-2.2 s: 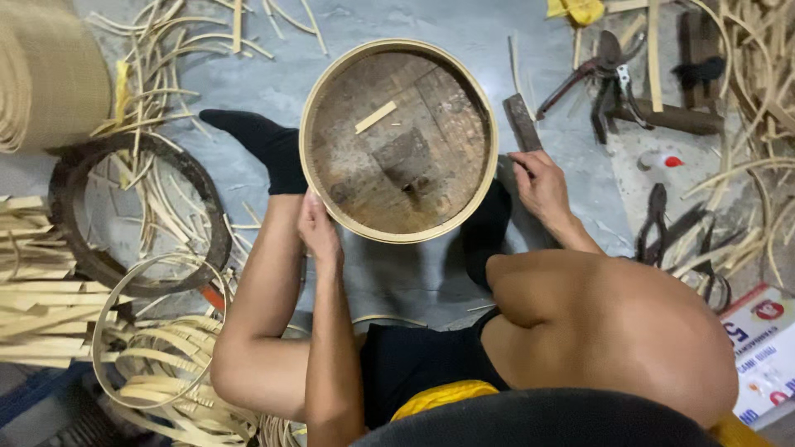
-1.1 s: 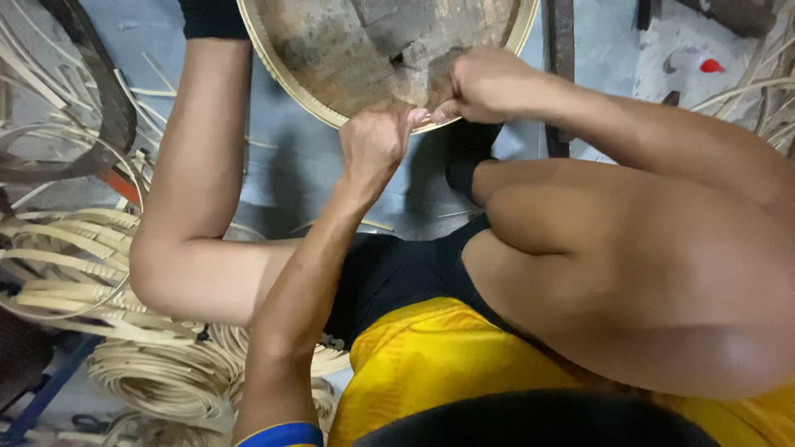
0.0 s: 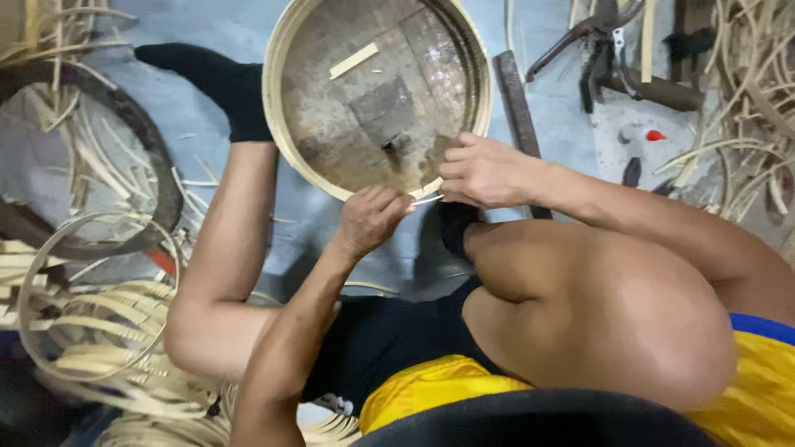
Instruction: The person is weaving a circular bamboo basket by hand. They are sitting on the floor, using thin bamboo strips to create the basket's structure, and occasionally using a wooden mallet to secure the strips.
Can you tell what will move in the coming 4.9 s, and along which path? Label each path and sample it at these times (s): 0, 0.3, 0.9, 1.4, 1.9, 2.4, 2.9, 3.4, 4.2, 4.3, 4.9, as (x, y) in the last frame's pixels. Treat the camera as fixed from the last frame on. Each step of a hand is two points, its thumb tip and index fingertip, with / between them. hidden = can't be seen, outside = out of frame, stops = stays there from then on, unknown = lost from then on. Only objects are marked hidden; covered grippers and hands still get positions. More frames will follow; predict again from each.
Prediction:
round bamboo basket frame: (376, 91) (375, 78) (375, 78) (373, 57) (376, 58) (372, 92) (359, 108) (362, 111) (351, 128) (349, 124) (359, 139)
thin bamboo inner hoop: (376, 93) (397, 107) (376, 67) (355, 66) (373, 81) (388, 101) (383, 103) (408, 97) (356, 132) (354, 128) (363, 142)
left hand: (412, 207)/(406, 200) (424, 238)/(410, 228) (296, 173)/(263, 141) (302, 169)/(258, 142) (319, 186)/(282, 151) (307, 160)/(306, 159) (308, 156)/(304, 153) (320, 158)/(322, 148) (382, 197)/(378, 195) (378, 189)/(374, 190) (385, 202)/(378, 188)
right hand: (445, 202)/(460, 191) (466, 217)/(457, 198) (495, 7)/outside (443, 7)/outside (457, 9)/outside (469, 40)/(464, 10) (385, 182)/(374, 168) (394, 174)/(378, 161) (419, 184)/(424, 178) (418, 183)/(421, 177) (411, 193)/(418, 178)

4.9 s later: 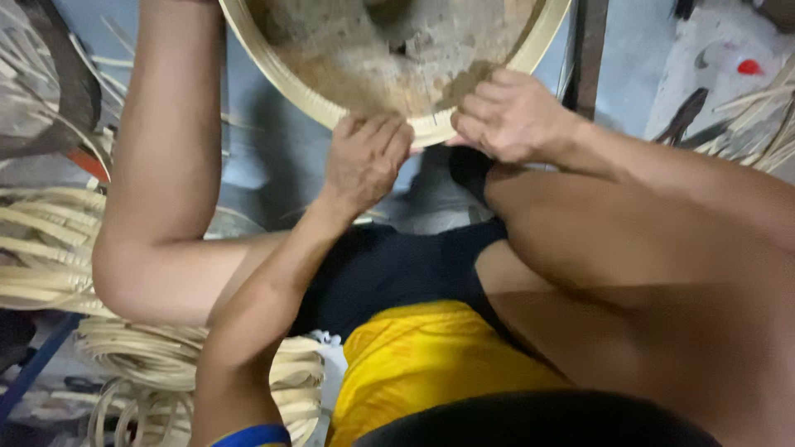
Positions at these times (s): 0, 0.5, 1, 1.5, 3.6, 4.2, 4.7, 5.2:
round bamboo basket frame: (395, 57) (408, 64) (391, 46) (361, 29) (392, 54) (406, 32) (375, 42) (377, 58)
thin bamboo inner hoop: (395, 57) (407, 54) (390, 31) (364, 20) (417, 29) (423, 13) (382, 30) (378, 56)
left hand: (415, 150)/(407, 129) (414, 88)/(399, 85) (400, 90)/(387, 91) (394, 90)/(385, 84) (262, 29)/(259, 26) (288, 56)/(273, 46) (393, 114)/(404, 73) (399, 123)/(399, 82)
right hand: (452, 141)/(464, 121) (464, 100)/(484, 88) (497, 93)/(511, 60) (404, 86)/(409, 78) (422, 88)/(427, 83) (412, 96)/(411, 86) (432, 102)/(406, 78) (437, 100)/(418, 75)

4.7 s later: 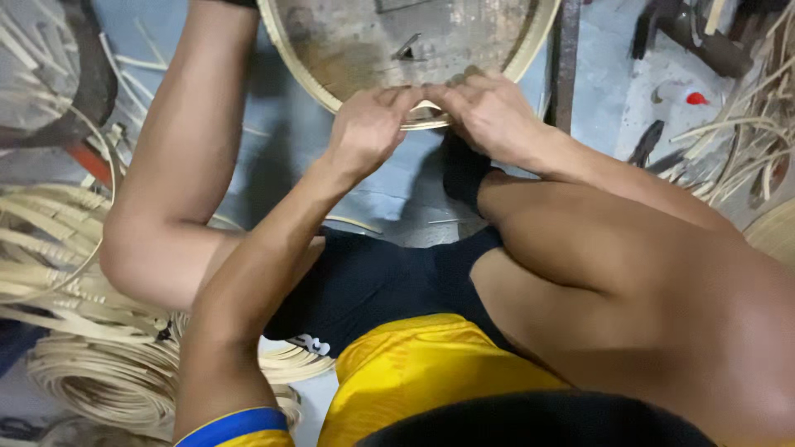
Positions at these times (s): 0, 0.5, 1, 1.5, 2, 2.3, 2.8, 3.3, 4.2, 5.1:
round bamboo basket frame: (407, 52) (400, 72) (399, 50) (379, 15) (386, 21) outside outside outside outside (433, 4)
thin bamboo inner hoop: (407, 50) (400, 72) (399, 50) (379, 15) (386, 21) outside outside outside outside (433, 4)
dark flat tapping bar: (563, 68) (563, 68) (563, 68) (576, 91) (520, 143) (545, 125) outside outside outside (385, 50)
left hand: (407, 124)/(421, 88) (410, 134)/(415, 97) (416, 131)/(413, 112) (400, 139)/(411, 116) (405, 135)/(410, 115) (402, 136)/(406, 120) (399, 136)/(403, 116) outside outside (322, 64)/(318, 33)
right hand: (445, 114)/(425, 90) (447, 116)/(433, 92) (464, 133)/(445, 105) (558, 128)/(582, 104) (551, 191)/(554, 152) (563, 158)/(576, 108) (612, 32)/outside outside outside (466, 87)/(422, 59)

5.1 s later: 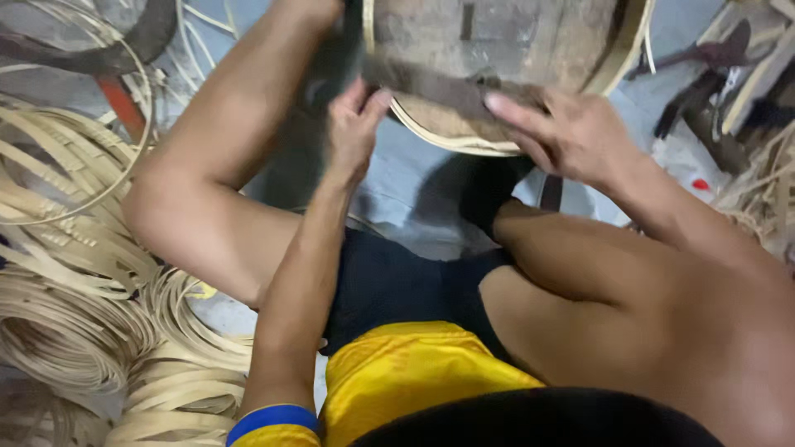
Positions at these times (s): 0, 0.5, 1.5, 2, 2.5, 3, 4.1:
round bamboo basket frame: (503, 65) (473, 79) (474, 94) (455, 98) (449, 79) (497, 42) (484, 41)
thin bamboo inner hoop: (503, 65) (473, 79) (474, 94) (455, 98) (449, 79) (497, 42) (484, 41)
dark flat tapping bar: (450, 92) (505, 153) (571, 157) (571, 157) (571, 157) (571, 157) (610, 126)
left hand: (390, 92)/(390, 64) (388, 89)/(354, 50) (458, 149)/(460, 137) (460, 160)/(457, 153) (454, 179)/(450, 172) (455, 151)/(455, 141) outside
right hand: (516, 139)/(491, 111) (555, 192)/(532, 166) (484, 152)/(481, 130) (479, 164)/(484, 158) (476, 181)/(481, 169) (525, 164)/(550, 136) (583, 135)/(617, 109)

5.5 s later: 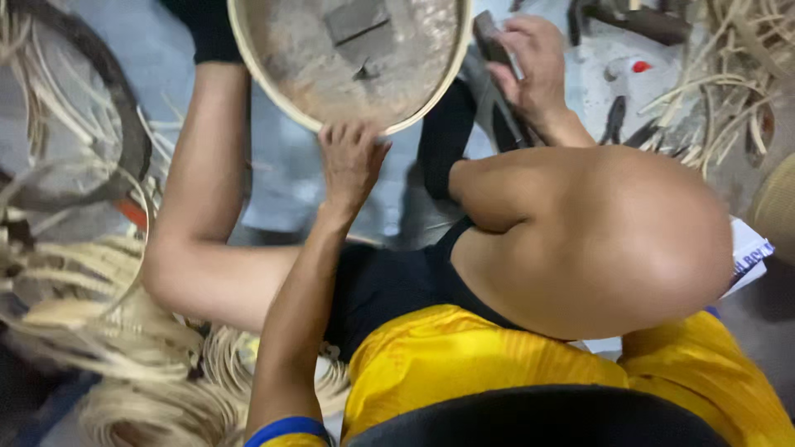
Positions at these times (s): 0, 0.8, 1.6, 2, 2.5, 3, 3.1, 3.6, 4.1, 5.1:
round bamboo basket frame: (350, 55) (364, 90) (353, 94) (354, 74) (356, 83) (365, 105) (366, 68) (366, 66) (464, 36) outside
thin bamboo inner hoop: (350, 55) (365, 78) (364, 86) (363, 68) (356, 81) (359, 100) (358, 63) (348, 61) hidden hidden
dark flat tapping bar: (502, 68) (449, 120) (524, 102) stops
left hand: (379, 146)/(370, 127) (381, 129)/(375, 121) (375, 129)/(372, 127) (385, 132)/(380, 121) (381, 136)/(373, 140) (382, 132)/(375, 129) (387, 138)/(384, 124) (384, 146)/(381, 143) (462, 11)/outside outside
right hand: (486, 77)/(498, 42) (468, 137)/(448, 114) (399, 126)/(395, 118) (408, 130)/(403, 121) (400, 153)/(394, 129) (398, 129)/(390, 122) (404, 138)/(394, 123) (416, 139)/(418, 124) (479, 95)/(504, 52) outside

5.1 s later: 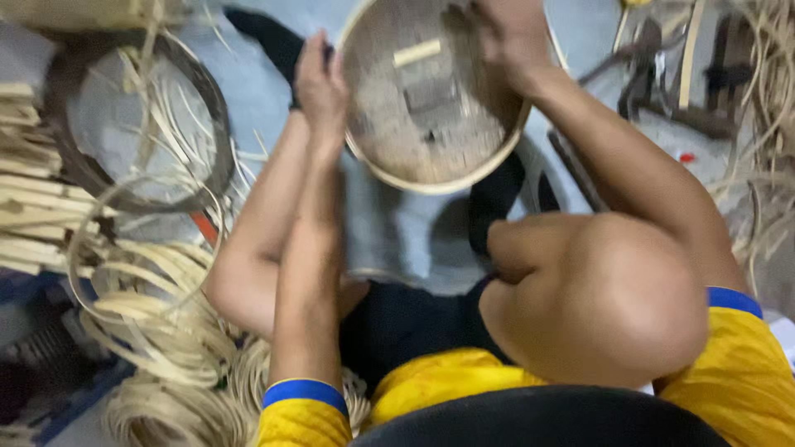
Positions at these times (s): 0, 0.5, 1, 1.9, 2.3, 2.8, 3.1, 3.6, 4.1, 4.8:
round bamboo basket frame: (435, 84) (425, 96) (425, 141) (460, 127) stops
long thin bamboo strip: hidden hidden hidden hidden outside (340, 204) (463, 210) (456, 113) (465, 134) (426, 151)
left hand: (334, 53)/(320, 37) (347, 51)/(345, 49) (405, 176)/(367, 163) (217, 261)/(218, 248) (32, 397)/(45, 386) (338, 213)/(343, 209) (394, 152)/(398, 143) (365, 132)/(375, 123) (243, 169)/(251, 159) (438, 151)/(436, 148)
right hand: (487, 23)/outside (429, 50)/(425, 30) (435, 205)/(451, 195) (455, 164)/(445, 141) unknown

